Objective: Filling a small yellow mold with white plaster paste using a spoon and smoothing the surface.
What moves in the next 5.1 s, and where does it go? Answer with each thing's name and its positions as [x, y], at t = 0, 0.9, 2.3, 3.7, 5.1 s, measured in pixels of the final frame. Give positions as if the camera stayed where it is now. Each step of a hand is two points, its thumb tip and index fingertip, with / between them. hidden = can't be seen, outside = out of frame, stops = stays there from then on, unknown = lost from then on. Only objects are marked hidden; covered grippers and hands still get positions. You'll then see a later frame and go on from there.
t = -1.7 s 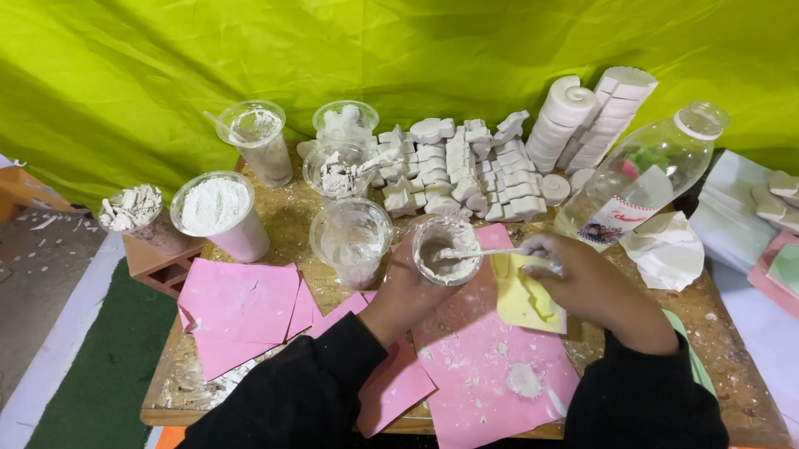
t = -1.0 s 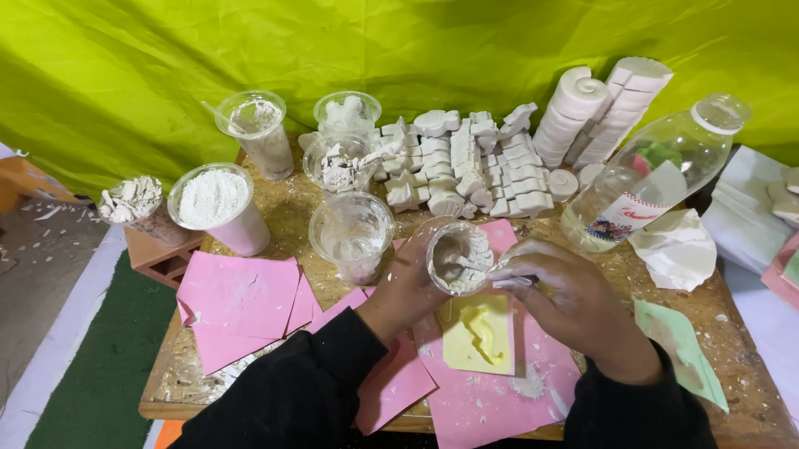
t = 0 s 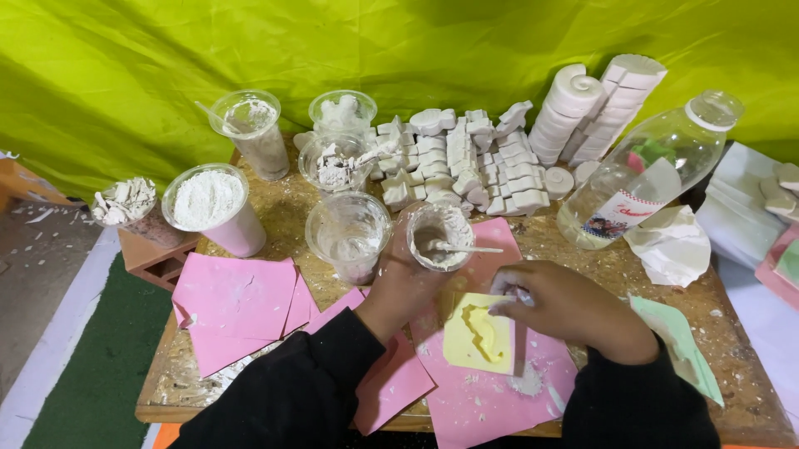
small plastic cup of plaster paste: [439, 238] [437, 239] [463, 266] [464, 261] [445, 245]
plaster-coated spoon: [467, 248] [480, 248] [486, 267] [511, 237] [534, 332]
small yellow mold: [479, 333] [516, 258] [471, 336] stops
left hand: [474, 261]/[442, 215] [458, 258]/[424, 201] [469, 277]/[465, 233] [480, 292]/[474, 239] [462, 274]/[426, 216]
right hand: [497, 312]/[499, 301] [544, 251]/[551, 251] [486, 286]/[489, 281] [538, 215]/[561, 190] [557, 342]/[596, 317]

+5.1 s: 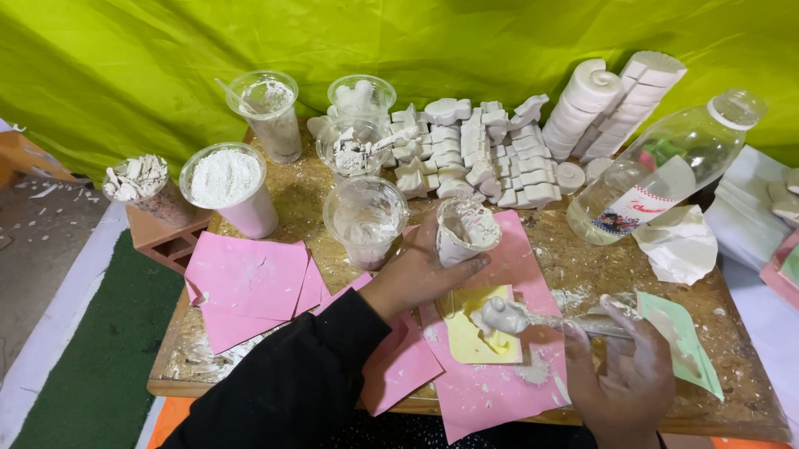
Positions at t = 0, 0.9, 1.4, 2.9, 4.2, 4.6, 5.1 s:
plaster-coated spoon: [549, 322] [523, 339] [522, 342] [512, 335] [522, 349] [516, 346] [557, 346]
left hand: [485, 260]/[446, 204] [482, 256]/[451, 194] [482, 256]/[456, 192] [482, 258]/[460, 206] [480, 259]/[466, 214] [484, 257]/[467, 224] [483, 265]/[471, 203]
right hand: [572, 332]/[612, 308] [529, 359]/[541, 351] [538, 379]/[548, 375] [527, 357]/[523, 345] [546, 388]/[529, 367] [540, 374]/[528, 363] [578, 367]/[602, 358]

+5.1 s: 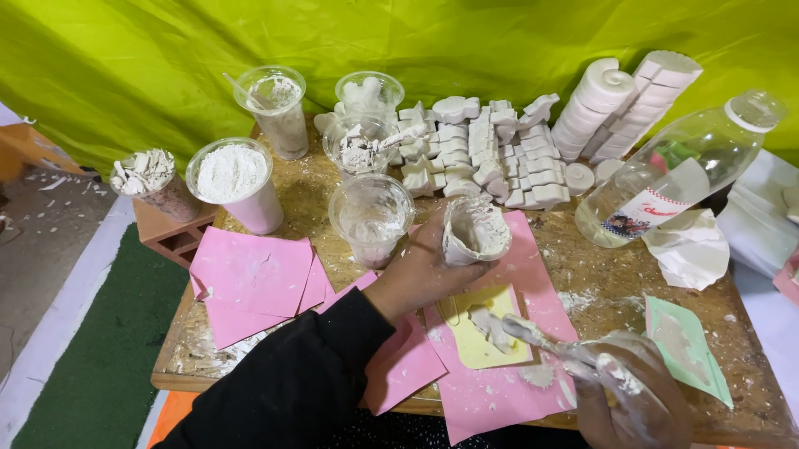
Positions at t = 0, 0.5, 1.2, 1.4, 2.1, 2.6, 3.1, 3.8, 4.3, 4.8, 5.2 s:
small plastic cup of plaster paste: [474, 232] [499, 290] [505, 320] [505, 318] [500, 296] [495, 282] [480, 246] [475, 238] [479, 238] stops
plaster-coated spoon: [562, 352] [593, 351] [543, 346] [557, 337] [563, 312] [581, 295] [629, 320] [555, 322] [545, 327] [539, 333] [531, 334]
left hand: [488, 268]/[477, 204] [499, 307]/[514, 243] [495, 313]/[527, 283] [490, 311]/[526, 281] [496, 330]/[517, 260] [485, 315]/[509, 246] [492, 281]/[461, 213] [490, 268]/[456, 203] [492, 269]/[471, 199] stops
right hand: [583, 374]/[608, 365] [581, 373]/[604, 382] [554, 339]/[570, 361] [558, 336]/[583, 358] [578, 320]/[597, 310] [619, 303]/[637, 301] [689, 322]/[714, 325] [574, 337]/[593, 323] [563, 341]/[558, 329] [550, 349]/[565, 339] [541, 356]/[558, 348]

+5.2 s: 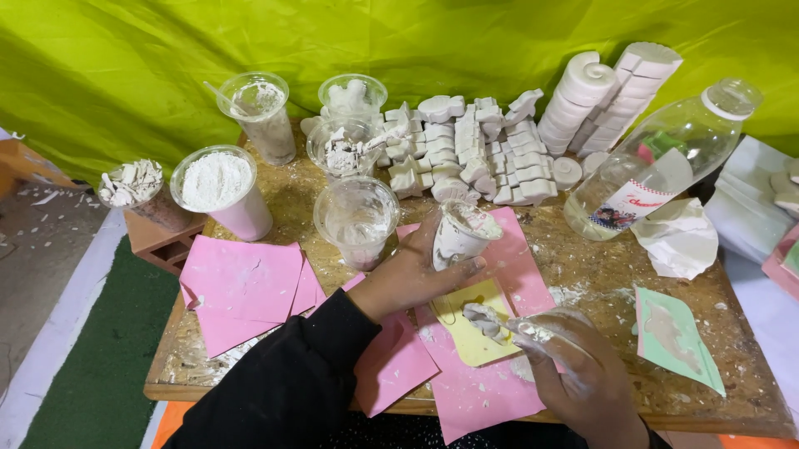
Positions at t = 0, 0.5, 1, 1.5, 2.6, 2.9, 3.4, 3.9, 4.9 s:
plaster-coated spoon: [517, 328] [519, 334] [527, 342] [524, 336] [534, 358] [524, 358] [526, 358] [536, 358] [541, 357]
right hand: [528, 349]/[543, 340] [528, 356]/[543, 348] [536, 361]/[543, 348] [534, 357]/[531, 338] outside/[577, 382] outside/[561, 392] [540, 407]/[565, 390] [548, 395]/[578, 390] [556, 396]/[580, 388]

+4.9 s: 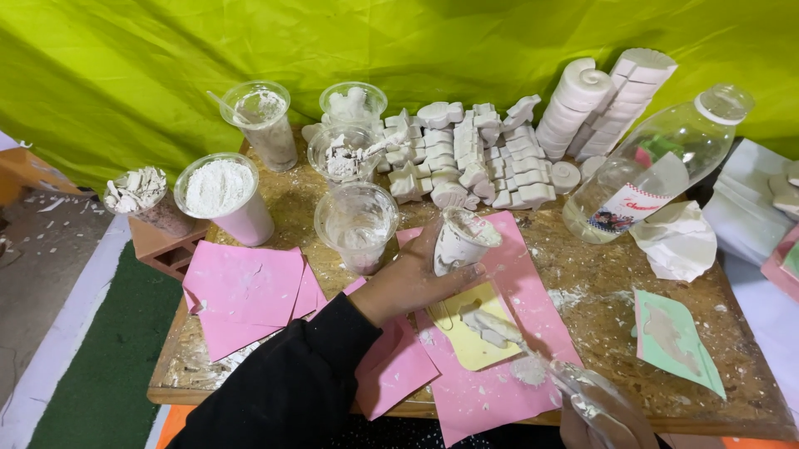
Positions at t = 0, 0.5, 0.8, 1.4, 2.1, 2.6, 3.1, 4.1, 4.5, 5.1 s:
small plastic cup of plaster paste: [464, 242] [466, 242] [467, 242] [468, 243] [474, 244] [492, 296] [491, 310] [492, 319] [484, 288] [466, 250]
plaster-coated spoon: [541, 362] [538, 368] [543, 366] [548, 378] [561, 358] [573, 341] [520, 329] [530, 345] [560, 323] [591, 321]
left hand: [475, 273]/[454, 204] [477, 274]/[452, 207] [479, 273]/[463, 208] [483, 273]/[463, 201] [485, 279]/[467, 226] [464, 303]/[500, 261] [487, 304]/[506, 277] [482, 301]/[513, 286] [473, 317]/[497, 252] [472, 285]/[458, 221]
right hand: [556, 400]/[579, 392] [556, 396]/[573, 392] [572, 406]/[570, 382] [591, 416]/[575, 399] unknown

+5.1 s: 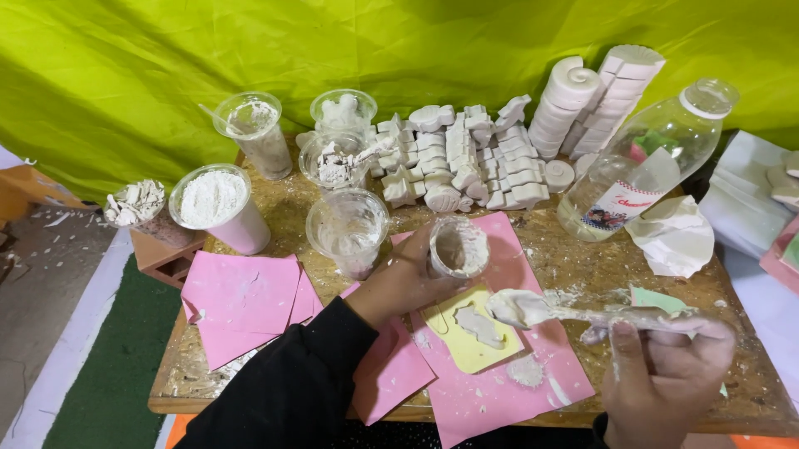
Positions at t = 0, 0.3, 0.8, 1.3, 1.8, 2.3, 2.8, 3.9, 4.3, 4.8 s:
small plastic cup of plaster paste: [458, 249] [441, 237] [444, 245] [454, 258] [452, 253] [449, 250] [445, 246] [443, 235] stops
plaster-coated spoon: [584, 316] [519, 344] [572, 313] [522, 288] [503, 294] [549, 292] [574, 296] [538, 341] [558, 317] [556, 317]
left hand: [464, 284]/[450, 221] [462, 272]/[413, 204] [466, 274]/[425, 192] [473, 292]/[435, 201] [469, 282]/[423, 197] [471, 282]/[427, 199] [467, 277]/[418, 193] [465, 272]/[428, 197] [469, 312]/[493, 294] [468, 338]/[504, 327]
right hand: [618, 328]/[673, 324] [536, 365]/[549, 360] [600, 327]/[659, 331] [541, 325]/[580, 337] [524, 331]/[561, 344] [568, 308]/[610, 321] [597, 308]/[654, 319] [564, 353]/[578, 354] [589, 331]/[634, 317] [574, 330]/[613, 315]

